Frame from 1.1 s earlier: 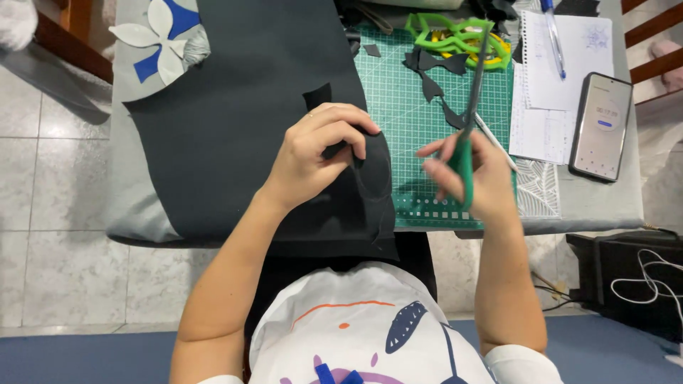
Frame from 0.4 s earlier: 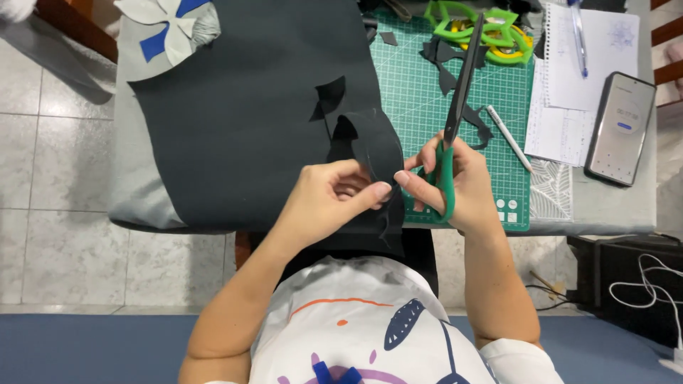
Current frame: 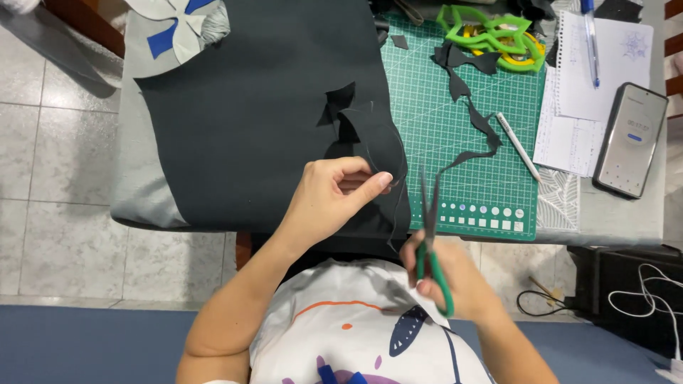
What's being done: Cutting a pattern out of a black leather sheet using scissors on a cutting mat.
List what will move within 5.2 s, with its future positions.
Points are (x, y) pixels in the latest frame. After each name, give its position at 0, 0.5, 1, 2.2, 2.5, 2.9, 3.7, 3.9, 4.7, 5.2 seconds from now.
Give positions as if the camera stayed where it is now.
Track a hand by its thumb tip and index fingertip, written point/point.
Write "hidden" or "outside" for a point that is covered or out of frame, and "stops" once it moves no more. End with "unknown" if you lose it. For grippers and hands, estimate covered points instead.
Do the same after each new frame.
green-handled scissors: (429, 237) (406, 228) (407, 227) (415, 229) (415, 228) (412, 227) (410, 226) (408, 225) (413, 230) (411, 230)
black leather piece with traced pattern: (377, 155) (380, 156) (388, 162) (393, 160) (384, 152) (378, 154) (375, 150) (373, 152) (376, 154) (379, 155)
left hand: (389, 180)/(383, 192) (392, 186)/(389, 197) (397, 194)/(394, 203) (396, 187)/(385, 163) (401, 195)/(369, 142) (399, 199)/(356, 143) (395, 203)/(354, 143) (399, 200)/(353, 141) (404, 206)/(371, 165) (405, 207)/(361, 182)
right hand: (419, 287)/(410, 274) (396, 280)/(390, 263) (394, 280)/(386, 254) (398, 267)/(405, 261) (401, 274)/(397, 264) (403, 276)/(384, 264) (402, 272)/(389, 265) (394, 271)/(389, 266) (404, 271)/(400, 270) (406, 271)/(398, 268)

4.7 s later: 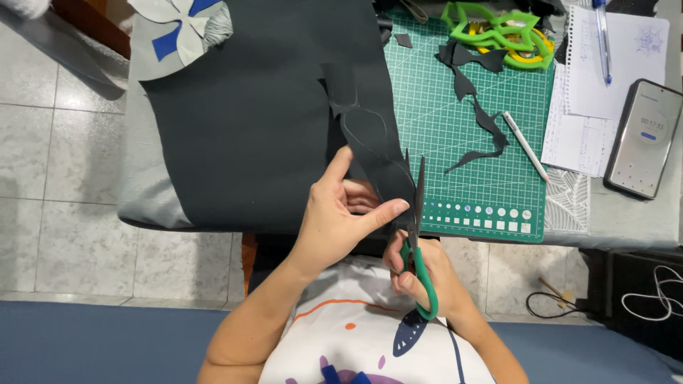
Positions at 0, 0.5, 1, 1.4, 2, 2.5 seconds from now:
left hand: (404, 208)/(371, 166) (404, 210)/(360, 184) (399, 202)/(359, 181) (400, 211)/(386, 150) (396, 206)/(386, 151) (395, 212)/(378, 158)

